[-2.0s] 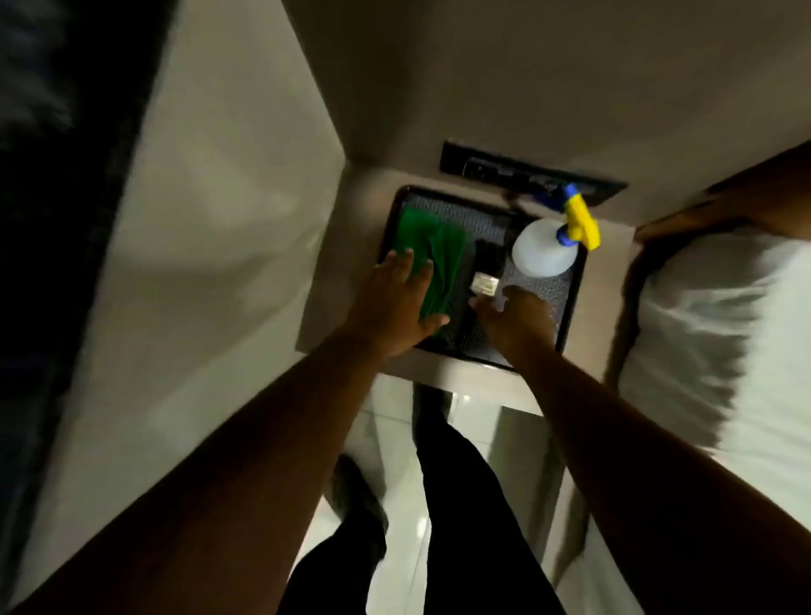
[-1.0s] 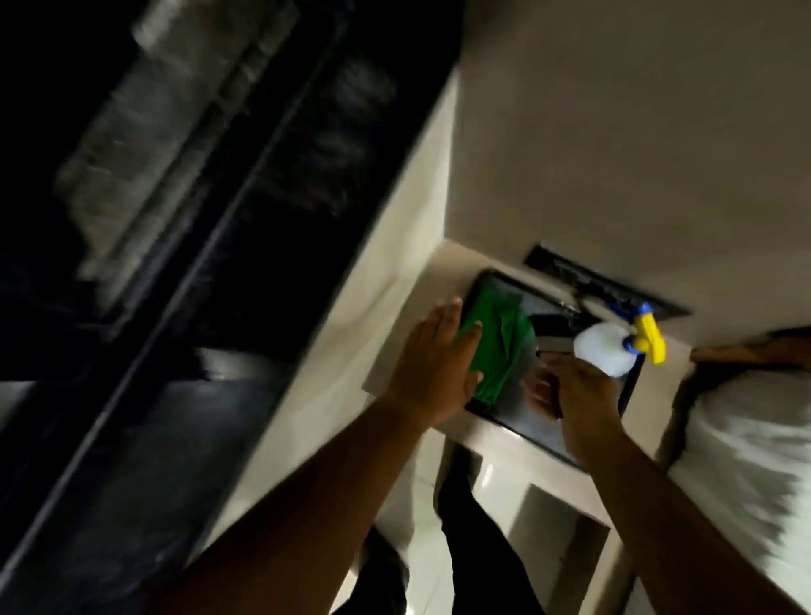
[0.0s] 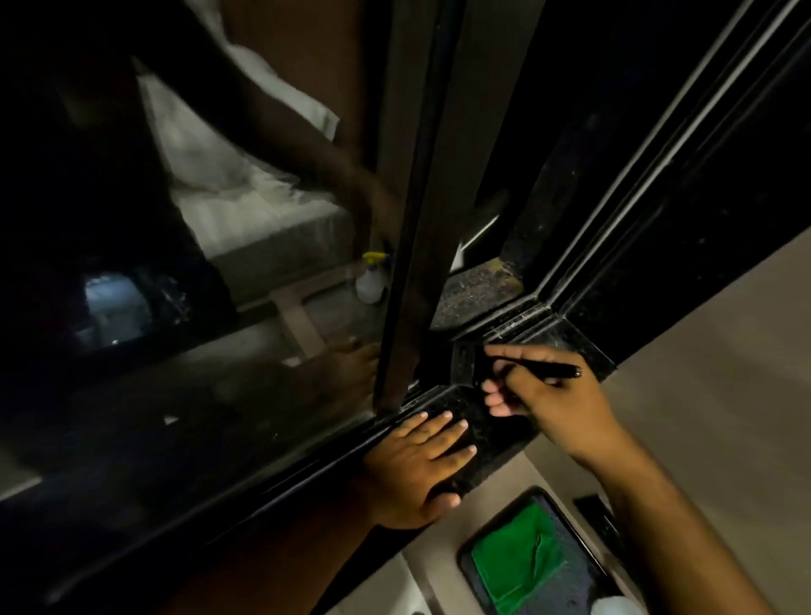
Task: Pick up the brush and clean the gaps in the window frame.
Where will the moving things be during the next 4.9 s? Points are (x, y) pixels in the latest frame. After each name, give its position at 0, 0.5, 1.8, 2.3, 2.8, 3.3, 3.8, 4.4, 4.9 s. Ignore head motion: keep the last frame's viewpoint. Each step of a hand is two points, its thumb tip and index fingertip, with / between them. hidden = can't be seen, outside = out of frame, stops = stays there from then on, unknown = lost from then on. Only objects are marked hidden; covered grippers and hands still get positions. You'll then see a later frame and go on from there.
black paint brush with metal band: (497, 365) (539, 298) (503, 322) (503, 335) (500, 341) (525, 326) (575, 282) (543, 291) (502, 326)
left hand: (458, 492)/(468, 445) (457, 478)/(470, 426) (447, 478)/(458, 430) stops
right hand: (499, 363)/(482, 351) (552, 296)/(541, 295) (519, 321)/(505, 321) (513, 328)/(501, 343) (512, 342)/(508, 352) (544, 315)/(536, 332) (587, 265)/(591, 286) (554, 269)/(555, 297) (525, 291)/(521, 319)

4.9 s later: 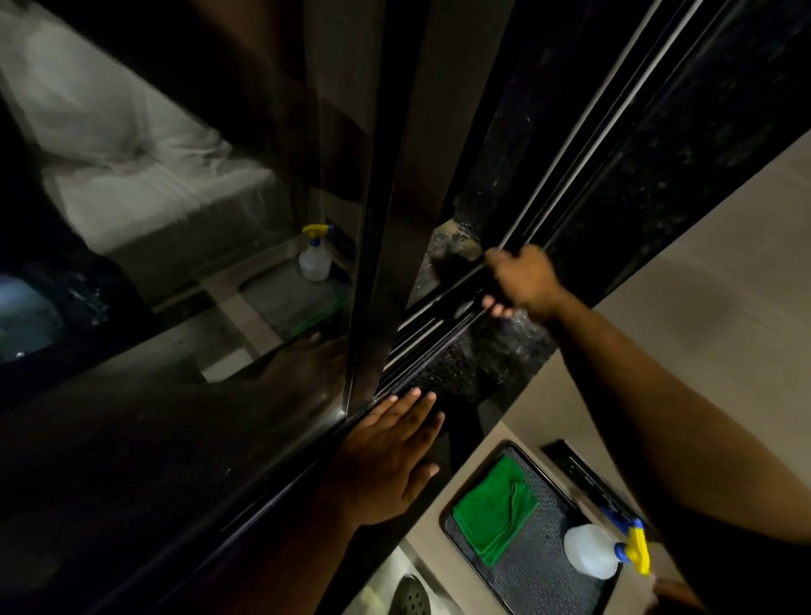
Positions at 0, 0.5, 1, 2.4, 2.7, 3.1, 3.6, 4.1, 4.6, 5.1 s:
black paint brush with metal band: (470, 294) (456, 305) (496, 273) (461, 277) (491, 253) (445, 300) (423, 318) (472, 281) (495, 258) (514, 240)
right hand: (490, 254)/(490, 284) (473, 274)/(473, 304) (499, 232)/(524, 271) (462, 260)/(480, 284) (501, 237)/(522, 260) (456, 252)/(460, 291) (428, 277)/(431, 313) (475, 264)/(496, 286) (495, 219)/(510, 259) (508, 218)/(551, 243)

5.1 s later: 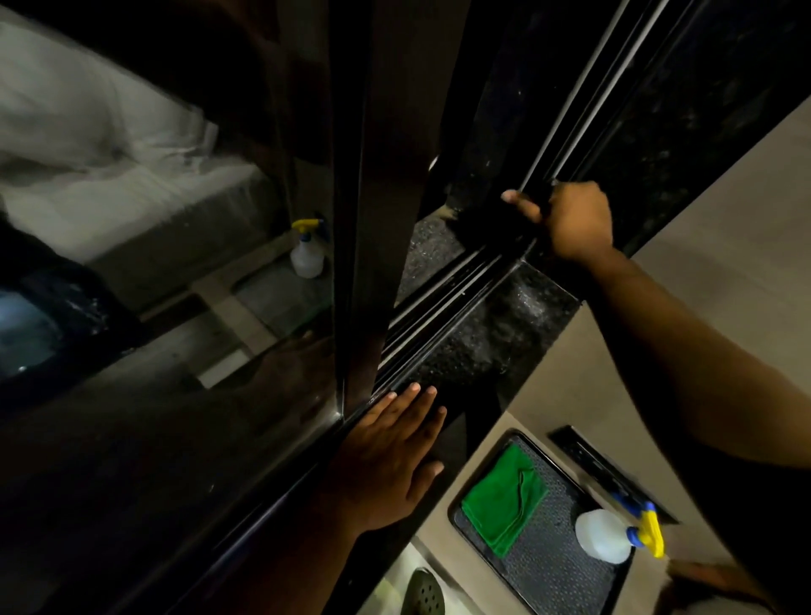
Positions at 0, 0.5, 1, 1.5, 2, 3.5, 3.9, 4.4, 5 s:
black paint brush with metal band: (509, 222) (473, 273) (452, 306) (474, 281) (427, 319) (475, 282) (468, 251) (496, 230) (445, 286)
right hand: (503, 199)/(549, 222) (470, 237)/(509, 272) (449, 240)/(460, 290) (472, 237)/(502, 284) (437, 251)/(435, 301) (487, 254)/(507, 292) (477, 223)/(483, 248) (521, 196)/(523, 220) (467, 246)/(464, 270)

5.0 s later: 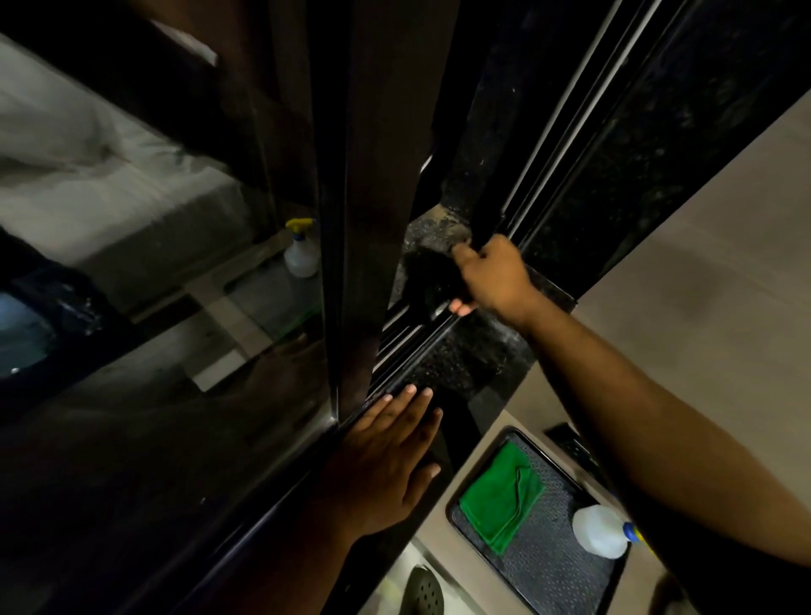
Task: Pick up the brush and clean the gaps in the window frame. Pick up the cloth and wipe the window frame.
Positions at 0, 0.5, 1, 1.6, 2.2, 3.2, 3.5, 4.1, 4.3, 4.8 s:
black paint brush with metal band: (440, 288) (521, 255) (457, 284) (451, 307) (532, 309) (371, 488) (335, 505) stops
green cloth: (501, 496) (501, 496) (501, 496) (501, 496) (501, 496) (501, 496) (501, 496) (509, 493) (506, 489) (597, 420)
left hand: (435, 460)/(434, 408) (434, 460)/(434, 405) (434, 461)/(434, 408) (446, 452)/(440, 412) (516, 291)/(518, 297) (355, 475)/(358, 444) (468, 497)/(463, 472) (479, 499)/(475, 492) (488, 500)/(477, 493) (583, 442)/(573, 427)
right hand: (461, 246)/(459, 271) (549, 233)/(540, 254) (477, 245)/(476, 274) (464, 283)/(456, 310) (574, 403)/(561, 376) (384, 478)/(409, 501) (523, 483)/(524, 520) (510, 500)/(524, 515) (507, 501)/(513, 505) (601, 446)/(608, 422)

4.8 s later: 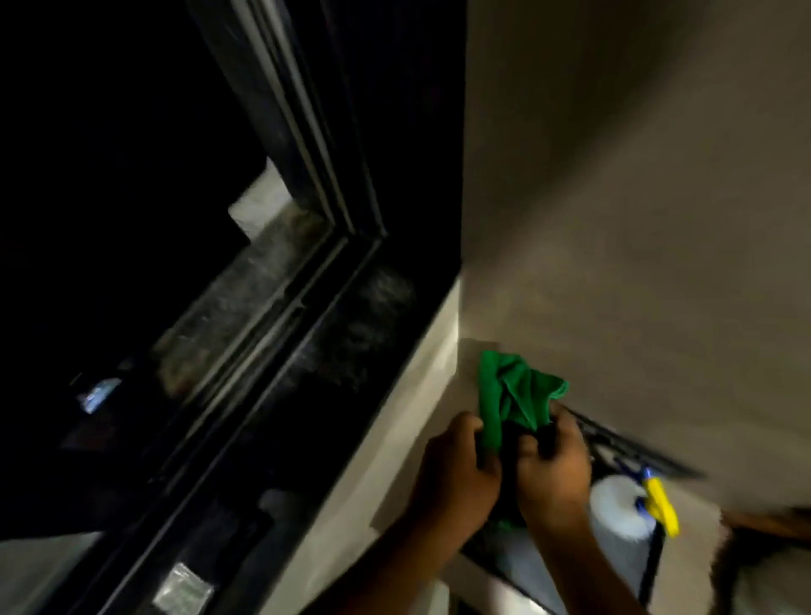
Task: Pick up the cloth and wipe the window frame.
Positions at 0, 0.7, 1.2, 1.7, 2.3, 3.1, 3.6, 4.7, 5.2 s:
green cloth: (514, 408) (409, 311) (400, 346) (386, 356) (380, 360) (409, 328) (405, 311) (415, 310) (402, 327)
left hand: (490, 447)/(485, 425) (360, 424)/(319, 391) (327, 467)/(287, 410) (314, 476)/(284, 417) (313, 476)/(284, 419) (319, 478)/(295, 416) stops
right hand: (526, 440)/(534, 405) (382, 290)/(388, 242) (376, 358)/(358, 313) (333, 353)/(348, 304) (331, 357)/(347, 307) (366, 293)/(401, 257) (352, 284)/(397, 250) (365, 296)/(388, 247) (351, 315)/(363, 269)

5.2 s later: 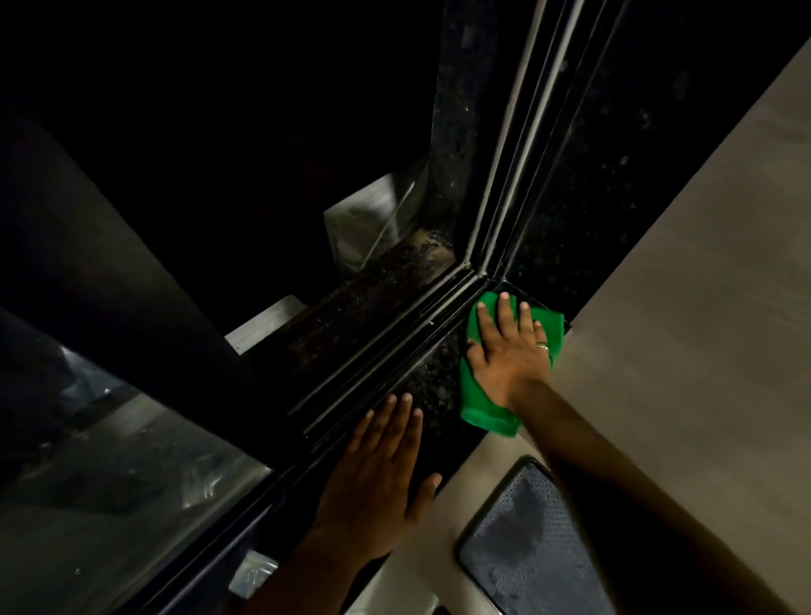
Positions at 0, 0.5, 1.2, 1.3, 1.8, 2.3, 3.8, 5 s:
green cloth: (508, 363) (472, 403) (443, 440) (440, 440) (441, 440) (407, 478) (378, 516) (489, 392)
left hand: (435, 474)/(415, 413) (499, 412)/(470, 371) (463, 440)/(465, 387) (459, 449)/(462, 396) (456, 450)/(462, 396) (425, 487)/(436, 423) (391, 533)/(399, 458) (452, 380)/(439, 342)
right hand: (471, 340)/(484, 303) (509, 333)/(511, 301) (489, 351)/(492, 310) (487, 352)/(491, 311) (485, 353)/(493, 313) (484, 353)/(492, 312) (470, 353)/(486, 317) (508, 379)/(525, 384)

